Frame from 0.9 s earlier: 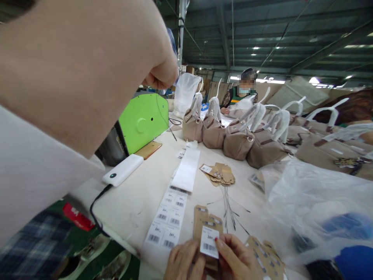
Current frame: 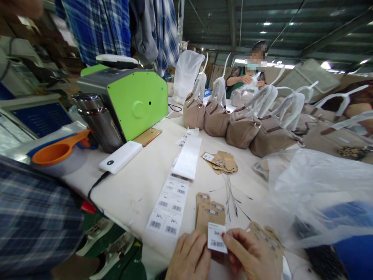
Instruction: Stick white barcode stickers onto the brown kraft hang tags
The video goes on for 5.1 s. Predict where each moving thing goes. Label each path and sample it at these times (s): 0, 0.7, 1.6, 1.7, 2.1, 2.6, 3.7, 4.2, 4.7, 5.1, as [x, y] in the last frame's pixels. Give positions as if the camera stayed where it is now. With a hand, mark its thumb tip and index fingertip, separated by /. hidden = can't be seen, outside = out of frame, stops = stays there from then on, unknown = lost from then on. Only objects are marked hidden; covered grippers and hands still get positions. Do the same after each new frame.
left hand: [205, 256]/[209, 249] [203, 254]/[209, 247] [202, 249]/[208, 245] [203, 250]/[208, 246] [202, 250]/[208, 244] [202, 249]/[208, 246] [202, 253]/[207, 248] [200, 247]/[207, 244] stops
right hand: [222, 230]/[224, 245] [218, 228]/[219, 243] [216, 226]/[218, 243] [216, 226]/[219, 243] [215, 226]/[217, 242] stops

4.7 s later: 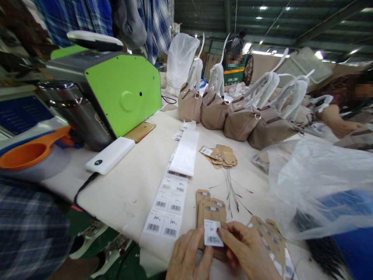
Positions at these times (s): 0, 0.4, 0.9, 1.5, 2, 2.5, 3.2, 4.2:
left hand: [204, 249]/[210, 243] [204, 249]/[210, 243] [201, 251]/[209, 243] [201, 249]/[210, 243] [202, 248]/[209, 243] [203, 249]/[210, 244] [204, 252]/[209, 245] [223, 207]/[221, 198]

